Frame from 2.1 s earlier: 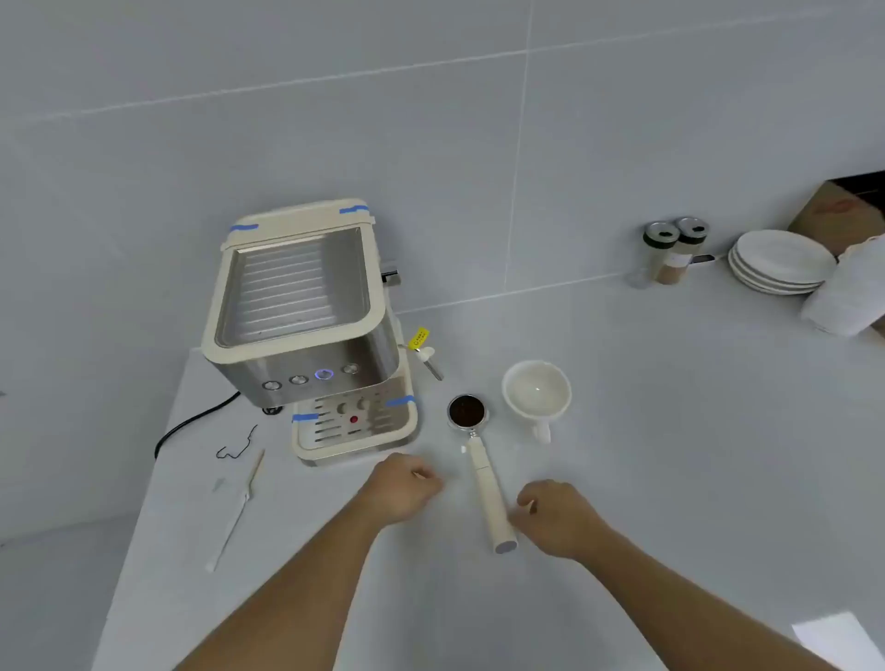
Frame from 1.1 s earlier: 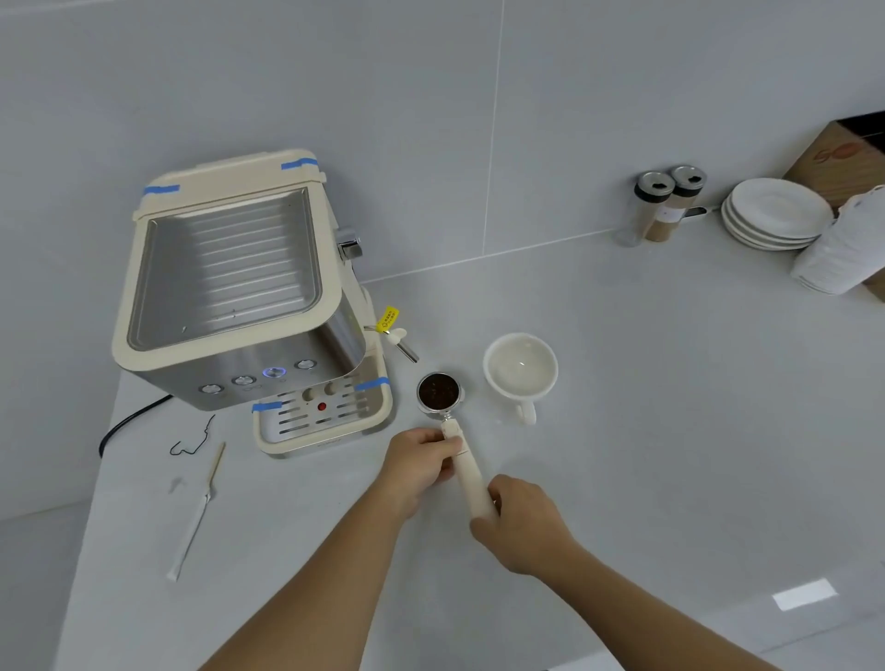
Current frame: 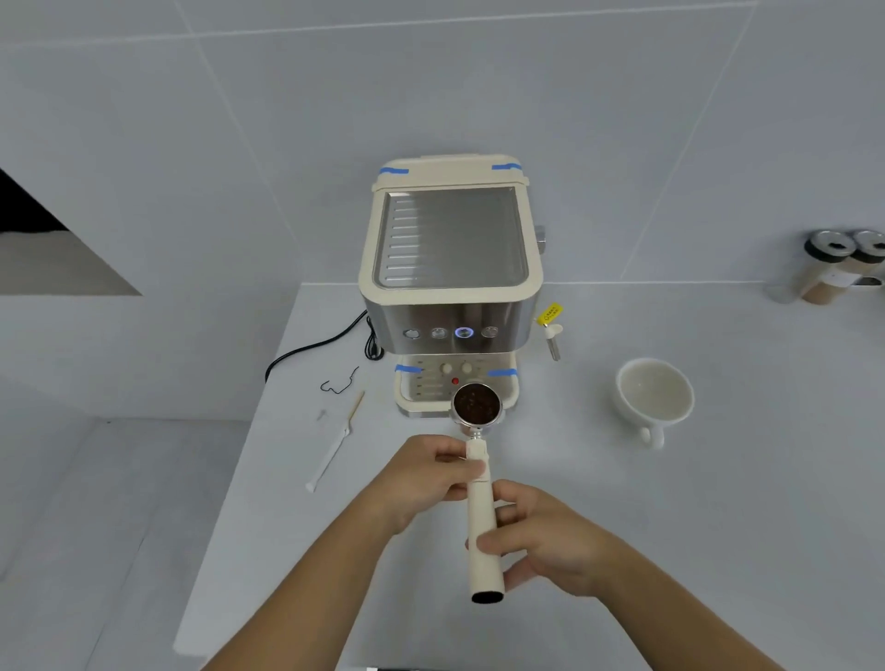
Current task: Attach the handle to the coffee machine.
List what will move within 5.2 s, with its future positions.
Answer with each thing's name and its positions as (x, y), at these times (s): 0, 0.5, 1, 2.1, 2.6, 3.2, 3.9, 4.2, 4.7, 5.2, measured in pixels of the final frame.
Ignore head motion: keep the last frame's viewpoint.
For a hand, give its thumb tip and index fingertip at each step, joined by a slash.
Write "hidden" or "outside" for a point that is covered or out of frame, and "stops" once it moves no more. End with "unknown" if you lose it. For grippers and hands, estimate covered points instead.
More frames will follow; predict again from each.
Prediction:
cream-handled portafilter: (480, 487) (463, 438) (447, 407) (413, 378) (386, 365) (412, 377) (453, 384) stops
left hand: (484, 467)/(484, 458) (388, 263)/(392, 257) (460, 264)/(461, 234) (459, 264)/(464, 222) (459, 264)/(464, 222) (460, 264)/(464, 224) (447, 319)/(483, 253) (448, 318)/(483, 253) (453, 316)/(474, 254) (538, 386)/(548, 370)
right hand: (479, 551)/(464, 514) (451, 488)/(449, 469) (435, 454)/(430, 429) (375, 404)/(392, 380) (349, 373)/(375, 360) (378, 401)/(392, 374) (427, 430)/(427, 391) (429, 430)/(431, 401) (443, 439)/(433, 413) (621, 399)/(610, 385)

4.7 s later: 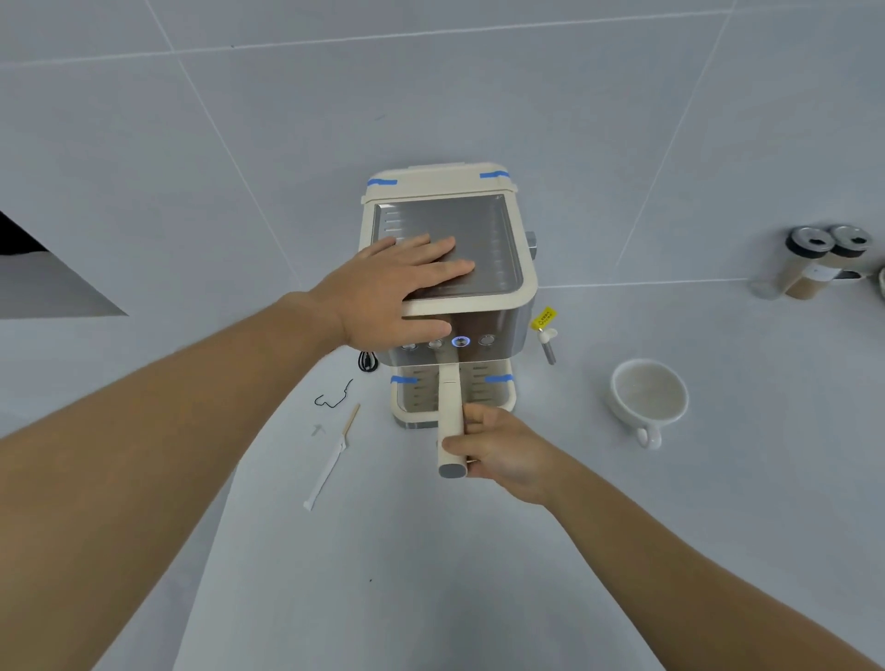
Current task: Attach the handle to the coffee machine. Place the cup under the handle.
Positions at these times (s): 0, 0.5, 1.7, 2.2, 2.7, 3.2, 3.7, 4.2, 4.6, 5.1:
white cup: (647, 396) (647, 396) (653, 394) (599, 426) (520, 443) (498, 407) (488, 390) (475, 380) (468, 375) (471, 372)
left hand: (450, 326)/(468, 262) (539, 393)/(548, 376) (645, 408)/(651, 389) (582, 459)/(583, 430) (506, 497)/(504, 458) (518, 466)/(491, 423) (523, 438)/(480, 407) (510, 411)/(467, 388) (502, 408)/(462, 384) (517, 416)/(480, 383)
right hand: (443, 449)/(432, 423) (620, 401)/(608, 388) (684, 403)/(674, 386) (636, 431)/(621, 411) (557, 440)/(541, 420) (532, 399)/(517, 389) (518, 404)/(513, 386) (502, 389)/(483, 371) (496, 379)/(478, 366) (493, 383)/(478, 371)

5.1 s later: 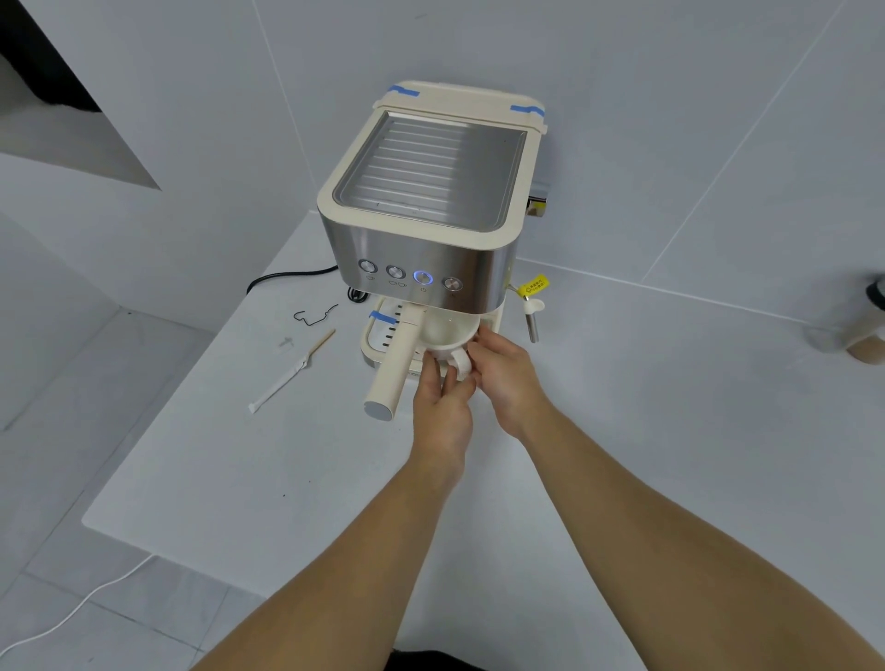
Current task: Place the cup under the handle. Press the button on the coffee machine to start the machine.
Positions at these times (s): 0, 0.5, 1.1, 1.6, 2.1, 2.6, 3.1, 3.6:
left hand: (473, 382)/(448, 339) (485, 389)/(466, 337) (440, 402)/(445, 350) (337, 265)/(355, 206) (347, 257)/(367, 175) (346, 246)/(372, 172) (344, 238)/(371, 171) (344, 238)/(370, 170)
right hand: (461, 343)/(451, 325) (465, 354)/(445, 343) (509, 346)/(499, 327) (442, 283)/(460, 202) (417, 282)/(444, 220) (418, 276)/(446, 215) (439, 280)/(448, 204) (437, 272)/(452, 205)

